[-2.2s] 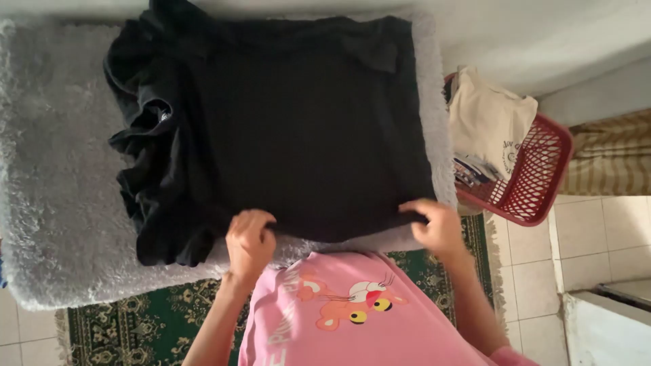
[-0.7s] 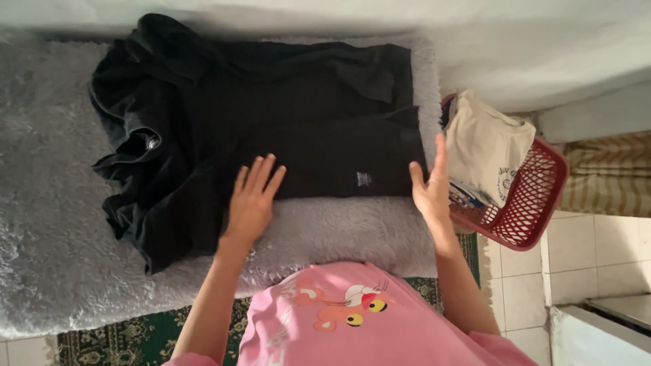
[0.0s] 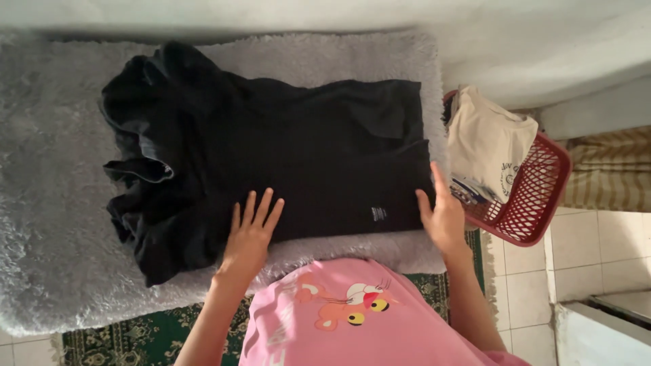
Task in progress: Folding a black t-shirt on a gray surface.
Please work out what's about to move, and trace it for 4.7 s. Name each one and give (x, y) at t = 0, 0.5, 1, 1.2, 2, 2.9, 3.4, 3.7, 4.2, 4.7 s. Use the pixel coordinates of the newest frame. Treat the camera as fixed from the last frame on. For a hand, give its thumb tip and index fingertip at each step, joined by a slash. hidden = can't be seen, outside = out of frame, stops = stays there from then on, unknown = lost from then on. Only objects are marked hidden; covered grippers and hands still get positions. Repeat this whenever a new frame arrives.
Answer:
black t-shirt: (264, 163) (278, 168) (272, 144) (258, 146) (267, 141) (265, 158) (269, 163) (273, 163) (262, 162) (268, 154)
left hand: (253, 237)/(280, 198) (265, 112)/(250, 111) (270, 90)/(246, 61) (294, 137)/(288, 111) (274, 158)/(268, 148) (233, 244)/(262, 211) (260, 264)/(276, 219) (334, 261)/(338, 227) (327, 259)/(334, 237) (350, 241)/(347, 208)
right hand: (418, 191)/(435, 162) (378, 129)/(360, 131) (427, 73)/(424, 51) (364, 125)/(366, 98) (388, 151)/(394, 143) (390, 240)/(370, 207) (400, 243)/(385, 218) (367, 257)/(361, 222) (403, 247)/(393, 231) (364, 237)/(365, 204)

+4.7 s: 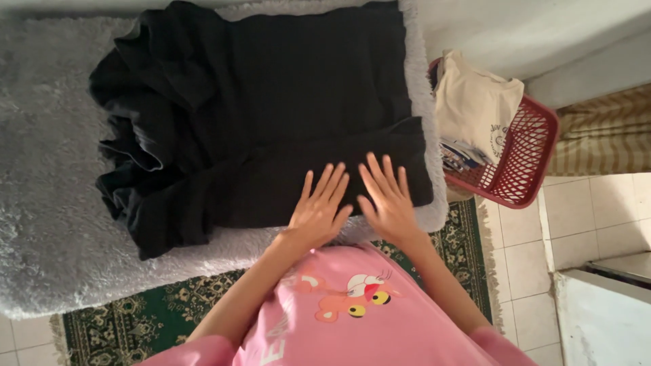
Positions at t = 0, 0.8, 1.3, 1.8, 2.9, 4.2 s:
black t-shirt: (259, 124) (293, 125) (352, 118) (377, 118) (339, 119) (345, 105)
left hand: (349, 209)/(345, 175) (299, 204)/(295, 180) (295, 193)/(293, 188) (252, 167)/(244, 140) (195, 188)/(181, 202) (196, 160)/(183, 165)
right hand: (363, 203)/(362, 169) (331, 197)/(335, 164) (299, 231)/(286, 197) (312, 184)/(300, 179) (224, 47)/(221, 29) (322, 204)/(312, 170)

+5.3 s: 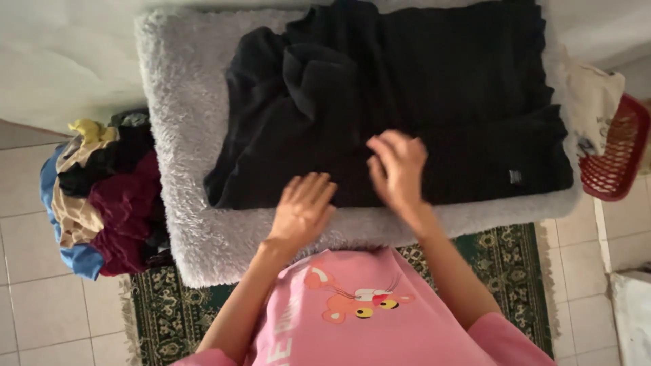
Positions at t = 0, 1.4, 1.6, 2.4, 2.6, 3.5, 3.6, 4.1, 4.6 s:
left hand: (330, 207)/(333, 184) (252, 103)/(228, 88) (243, 92)/(226, 88) (268, 113)/(260, 117) (271, 113)/(262, 116) (301, 131)/(297, 109) (302, 131)/(287, 97) (305, 127)/(271, 94) (305, 128)/(271, 93)
right hand: (373, 159)/(373, 141) (343, 93)/(357, 62) (340, 92)/(351, 63) (360, 100)/(376, 95) (355, 89)/(351, 64) (353, 93)/(362, 74) (348, 96)/(352, 65) (354, 87)/(361, 72) (344, 91)/(347, 81)

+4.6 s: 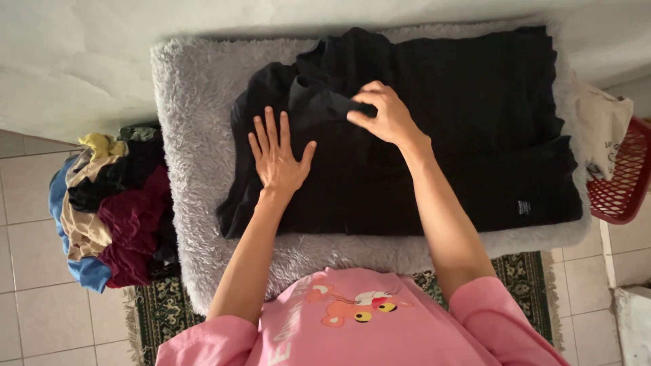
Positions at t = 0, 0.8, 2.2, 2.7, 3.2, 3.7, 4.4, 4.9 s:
black t-shirt: (397, 135) (395, 136) (401, 131) (400, 130) (404, 135) (407, 141) (403, 147) (359, 154)
left hand: (313, 144)/(281, 111) (307, 143)/(281, 114) (289, 160)/(283, 157) (288, 173)/(260, 142) (320, 222)/(345, 194) (295, 219)/(323, 192) (325, 238)/(350, 210) (385, 233)/(402, 208)
right hand: (351, 109)/(355, 100) (372, 110)/(378, 107) (366, 166)/(378, 144) (374, 168)/(380, 148) (409, 234)/(400, 200) (431, 228)/(412, 194) (467, 230)/(456, 197) (517, 230)/(509, 193)

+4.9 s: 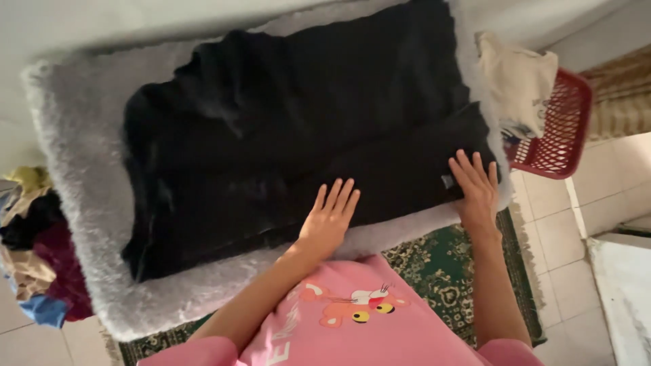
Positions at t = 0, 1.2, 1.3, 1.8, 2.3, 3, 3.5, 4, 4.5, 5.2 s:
black t-shirt: (305, 142) (264, 156) (262, 162) (255, 169) (257, 171) (259, 193) (255, 196) (254, 212) (257, 213) (256, 208)
left hand: (343, 217)/(355, 190) (358, 162)/(354, 125) (348, 147)/(340, 110) (306, 100)/(289, 66) (282, 68)/(271, 55) (304, 189)/(311, 182) (298, 197)/(307, 188) (299, 226)/(309, 214) (352, 179)/(349, 168) (351, 179)/(341, 145)
right hand: (467, 193)/(454, 159) (387, 109)/(405, 76) (364, 118)/(376, 83) (372, 81)/(390, 47) (383, 41)/(369, 9) (431, 165)/(425, 157) (444, 177)/(433, 170) (444, 207)/(432, 200) (396, 159)/(380, 137) (360, 170)/(363, 138)

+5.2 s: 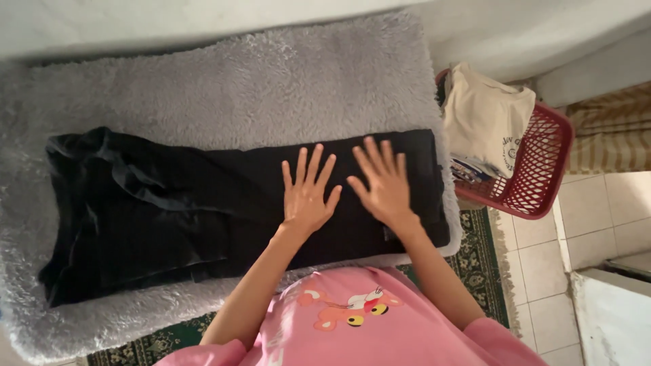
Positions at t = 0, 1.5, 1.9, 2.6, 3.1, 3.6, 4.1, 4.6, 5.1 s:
black t-shirt: (244, 211) (326, 186) (322, 182) (298, 184) (311, 183) (321, 182) (326, 182) (322, 184) (328, 184)
left hand: (340, 188)/(333, 155) (249, 174)/(249, 163) (239, 186)/(241, 169) (182, 225)/(189, 197) (268, 285)/(277, 267) (216, 155)/(206, 158) (211, 170)/(198, 154) (215, 161)/(198, 165) (173, 162)/(176, 153)
right hand: (349, 180)/(354, 150) (252, 190)/(252, 163) (296, 170)/(287, 156) (315, 201)/(295, 170) (243, 228)/(244, 218) (239, 217)/(247, 215) (222, 224)/(228, 218) (212, 228)/(217, 224) (224, 234)/(229, 229)

